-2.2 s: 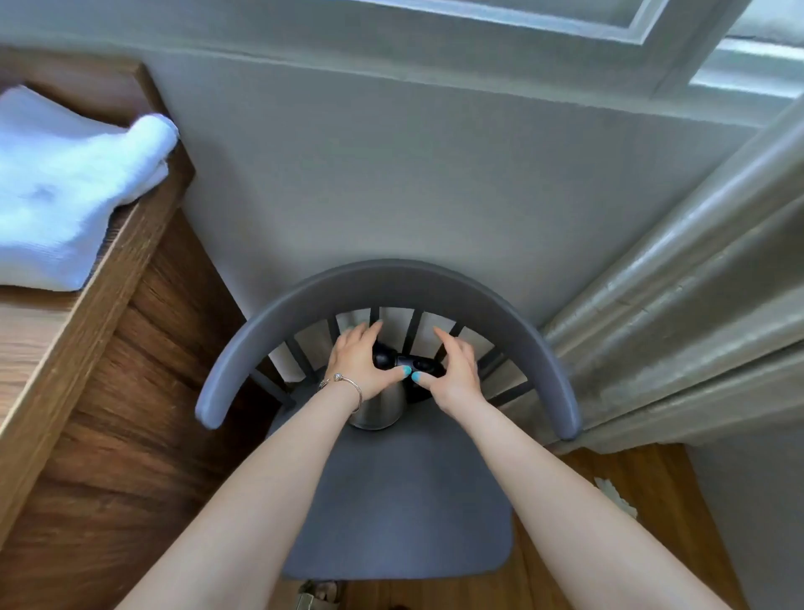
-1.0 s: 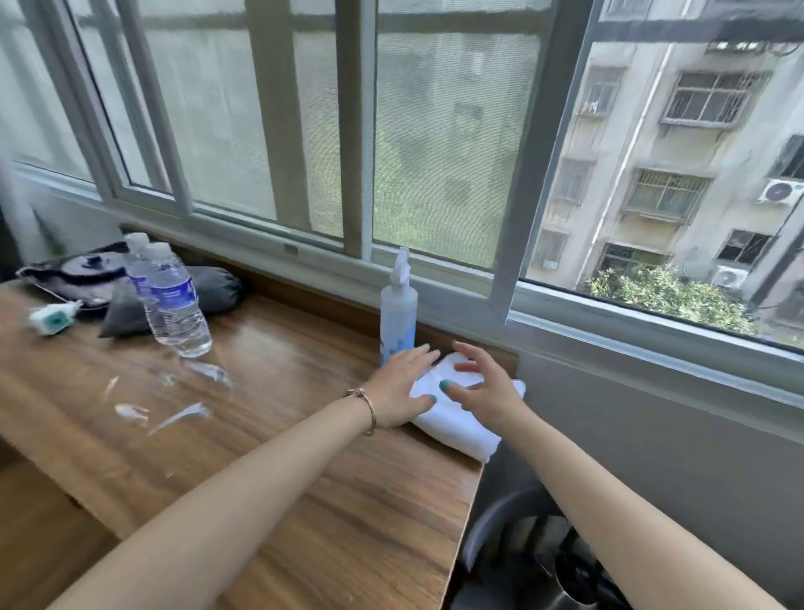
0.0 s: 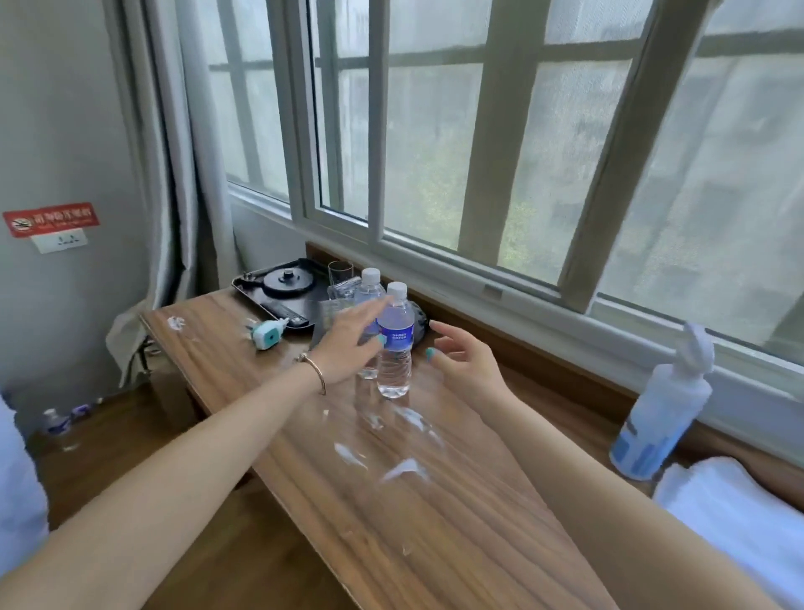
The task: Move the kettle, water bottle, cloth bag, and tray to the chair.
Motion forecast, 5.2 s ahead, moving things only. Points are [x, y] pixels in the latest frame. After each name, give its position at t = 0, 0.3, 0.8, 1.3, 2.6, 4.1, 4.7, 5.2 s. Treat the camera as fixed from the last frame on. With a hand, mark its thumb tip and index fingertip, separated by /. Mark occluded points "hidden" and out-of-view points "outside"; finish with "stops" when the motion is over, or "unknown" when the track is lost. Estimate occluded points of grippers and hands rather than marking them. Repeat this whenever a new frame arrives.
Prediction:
clear water bottle with blue label: [368, 325] [368, 325] [364, 323] [366, 323] [536, 413] outside outside outside
clear water bottle with blue label: [396, 342] [396, 342] [392, 341] [393, 338] [645, 457] outside outside outside
left hand: [382, 342]/[391, 296] [369, 299]/[367, 248] [376, 313]/[383, 271] [376, 320]/[381, 273] [555, 408]/[580, 348] outside outside outside
right hand: [430, 350]/[430, 322] [404, 321]/[411, 285] [375, 328]/[385, 280] [376, 329]/[388, 281] [629, 441]/[674, 378] unknown

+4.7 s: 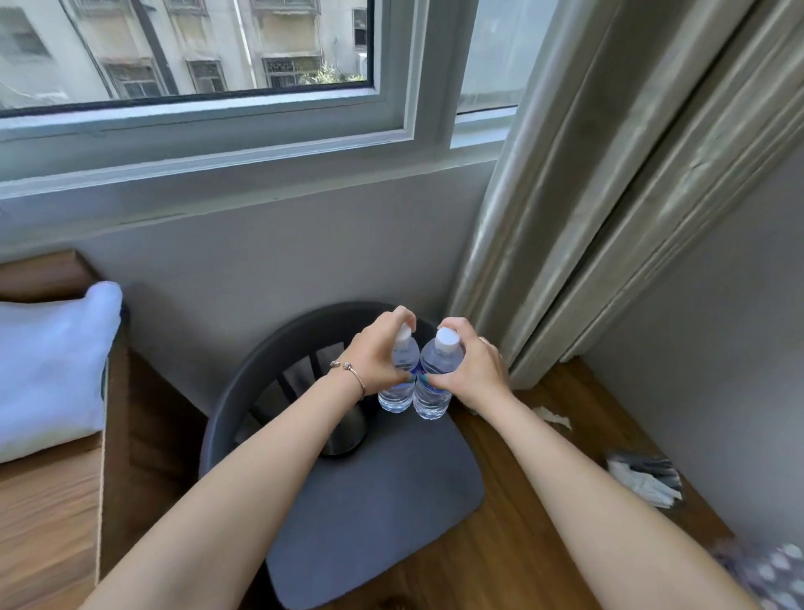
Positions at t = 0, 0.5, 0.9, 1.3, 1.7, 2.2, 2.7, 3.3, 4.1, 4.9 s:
clear water bottle with blue label: [401, 371] [405, 384] [404, 390] [396, 394] [388, 400] [385, 401] [377, 401] [376, 398] [368, 383] [368, 383]
clear water bottle with blue label: [437, 374] [434, 386] [428, 393] [421, 400] [413, 396] [410, 397] [402, 394] [404, 395] [398, 380] [398, 380]
left hand: [411, 376]/[411, 333] [411, 382]/[409, 349] [409, 386]/[406, 360] [401, 389]/[401, 364] [394, 396]/[390, 370] [391, 397]/[388, 359] [374, 388]/[374, 368] [373, 387]/[369, 354] [366, 483]/[344, 468] outside
right hand: [425, 376]/[439, 331] [428, 385]/[433, 353] [424, 389]/[427, 362] [417, 396]/[422, 369] [410, 392]/[416, 360] [407, 390]/[411, 361] [402, 381]/[403, 362] [407, 390]/[413, 355] [387, 486]/[373, 467] outside

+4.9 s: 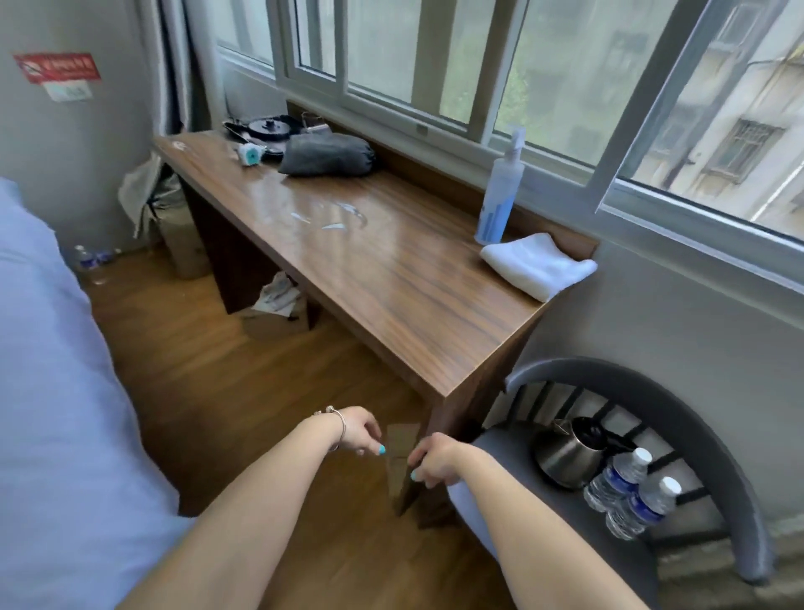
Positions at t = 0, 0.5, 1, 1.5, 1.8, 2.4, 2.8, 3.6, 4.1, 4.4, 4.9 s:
gray cloth bag: [327, 156] [327, 156] [327, 156] [327, 156] [327, 156] [321, 152] [326, 160] [333, 166] [354, 168] [380, 188] [422, 254]
left hand: [379, 455]/[374, 444] [234, 413]/[235, 408] [205, 327]/[208, 330] [208, 210]/[213, 217] [234, 176]/[238, 182] [296, 133]/[303, 123] [322, 142]/[340, 133] [320, 139]/[348, 145] [336, 138]/[374, 143] [359, 157]/[401, 158] [398, 226]/[459, 220]
right hand: [415, 476]/[408, 465] [280, 417]/[272, 406] [228, 340]/[223, 334] [216, 209]/[213, 207] [271, 187]/[266, 182] [326, 150]/[343, 144] [319, 142]/[353, 142] [310, 163]/[351, 148] [328, 162]/[375, 141] [353, 182]/[403, 159] [383, 237]/[453, 221]

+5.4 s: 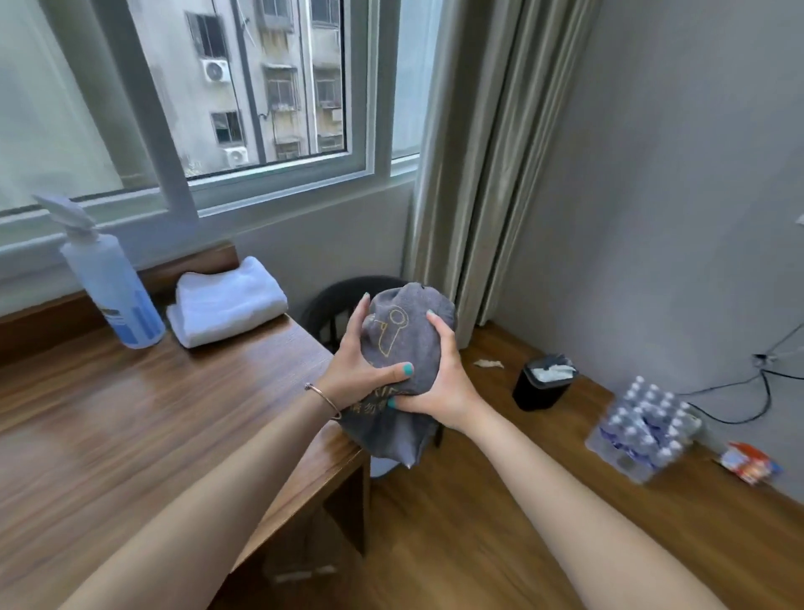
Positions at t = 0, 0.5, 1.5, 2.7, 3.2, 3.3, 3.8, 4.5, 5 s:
gray cloth bag: [397, 367] [452, 295] [428, 325] [409, 353] [409, 353] [409, 352] [405, 345] [405, 345] hidden
left hand: [414, 369]/[375, 300] [465, 295]/[450, 257] [436, 334]/[423, 309] [410, 371]/[400, 342] [409, 370]/[400, 341] [408, 371]/[401, 340] [411, 348]/[404, 316] [338, 287]/[334, 286] [198, 402]/[196, 399]
right hand: [384, 396]/[427, 310] [439, 318]/[479, 258] [419, 346]/[444, 314] [397, 377]/[419, 351] [394, 378]/[418, 349] [395, 378]/[419, 349] [407, 360]/[419, 330] [360, 287]/[354, 281] [236, 370]/[226, 368]

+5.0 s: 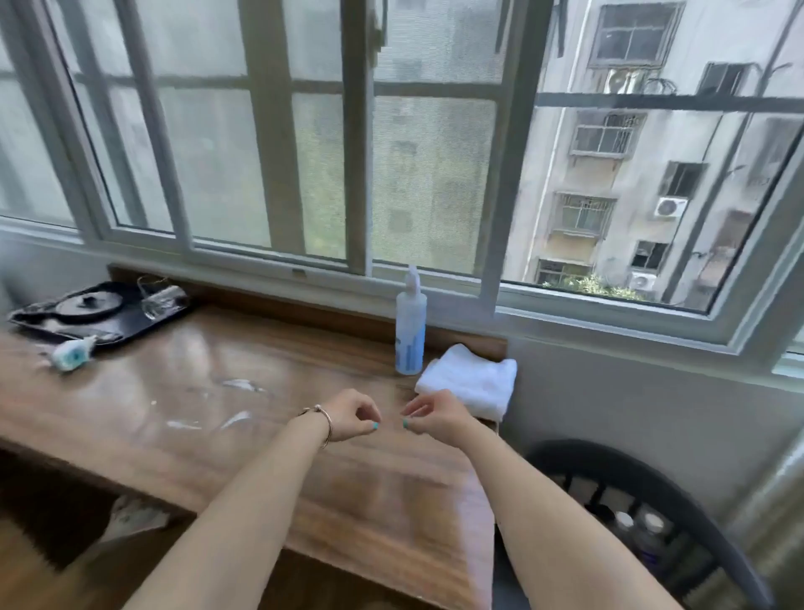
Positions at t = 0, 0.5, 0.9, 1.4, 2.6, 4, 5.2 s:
teal and white plug-in mosquito repellent: [69, 355] [69, 355] [69, 355] [69, 355] [69, 337] [124, 320] [129, 321]
left hand: [374, 427]/[378, 424] [142, 452]/[150, 448] [28, 461]/[38, 461] [14, 380]/[22, 372] [29, 348]/[53, 318] [94, 325]/[114, 302] [54, 300]/[85, 285]
right hand: [408, 428]/[405, 421] [190, 442]/[189, 436] [105, 435]/[106, 433] [72, 367]/[75, 357] [38, 355]/[56, 326] [103, 325]/[125, 301] [121, 318]/[163, 295]

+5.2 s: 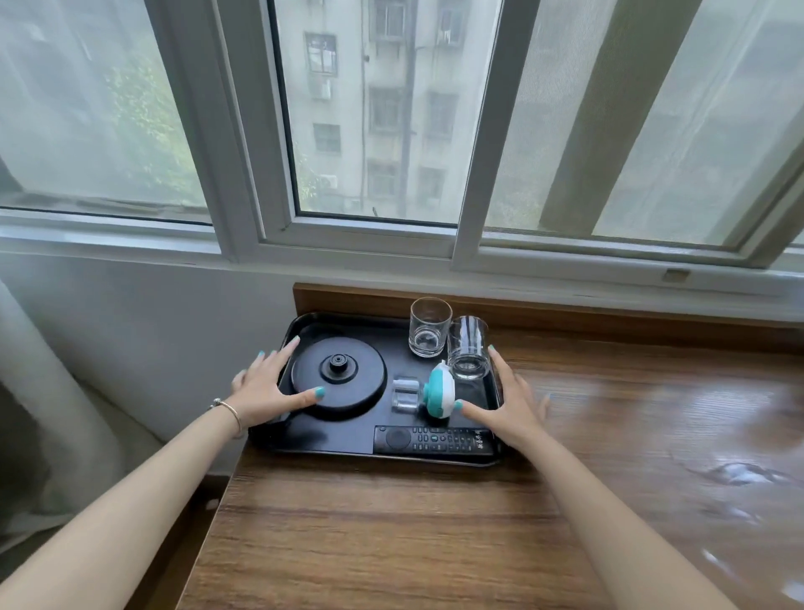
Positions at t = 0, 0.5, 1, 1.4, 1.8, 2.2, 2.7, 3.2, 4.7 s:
teal and white plug-in mosquito repellent: [430, 392] [430, 392] [435, 385] [473, 401] [557, 439] [721, 535] outside outside outside
black tray with kettle base, glasses and remote: [383, 390] [382, 392] [387, 384] [423, 396] [499, 421] [645, 494] outside outside outside
left hand: [318, 391]/[297, 339] [313, 387]/[305, 342] [322, 381]/[316, 331] [351, 389]/[353, 333] [427, 395]/[433, 341] [563, 445]/[576, 379] outside outside outside
right hand: [456, 400]/[492, 345] [440, 401]/[482, 336] [454, 400]/[491, 337] [492, 420]/[536, 354] [580, 467]/[645, 403] [767, 585]/outside outside outside outside

